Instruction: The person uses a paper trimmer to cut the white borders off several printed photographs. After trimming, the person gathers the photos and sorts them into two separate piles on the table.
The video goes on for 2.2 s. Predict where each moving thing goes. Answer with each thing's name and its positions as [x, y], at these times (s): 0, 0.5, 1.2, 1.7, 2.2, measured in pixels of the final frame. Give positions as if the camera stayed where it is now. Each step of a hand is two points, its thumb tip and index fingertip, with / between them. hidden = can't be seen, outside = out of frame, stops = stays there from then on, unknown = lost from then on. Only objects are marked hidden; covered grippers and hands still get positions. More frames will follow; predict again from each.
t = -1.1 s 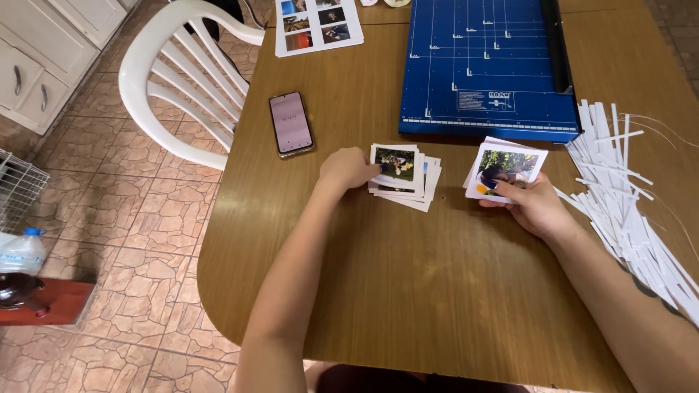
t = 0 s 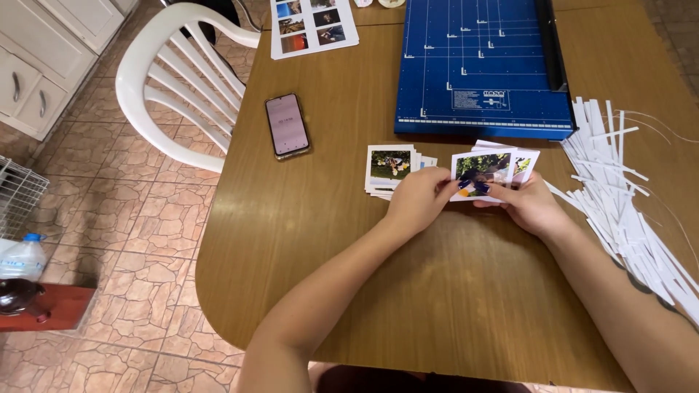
photo with green foliage and an orange spot: [481, 176] [436, 161] [392, 168] [387, 163] [387, 163]
photo of a dark-haired person among leaves: [516, 169] [501, 172] [501, 171] [493, 172] [479, 175]
left hand: [456, 186]/[448, 190] [416, 165]/[409, 170] [375, 172]/[367, 172] [433, 170]/[420, 173] [452, 184]/[446, 193]

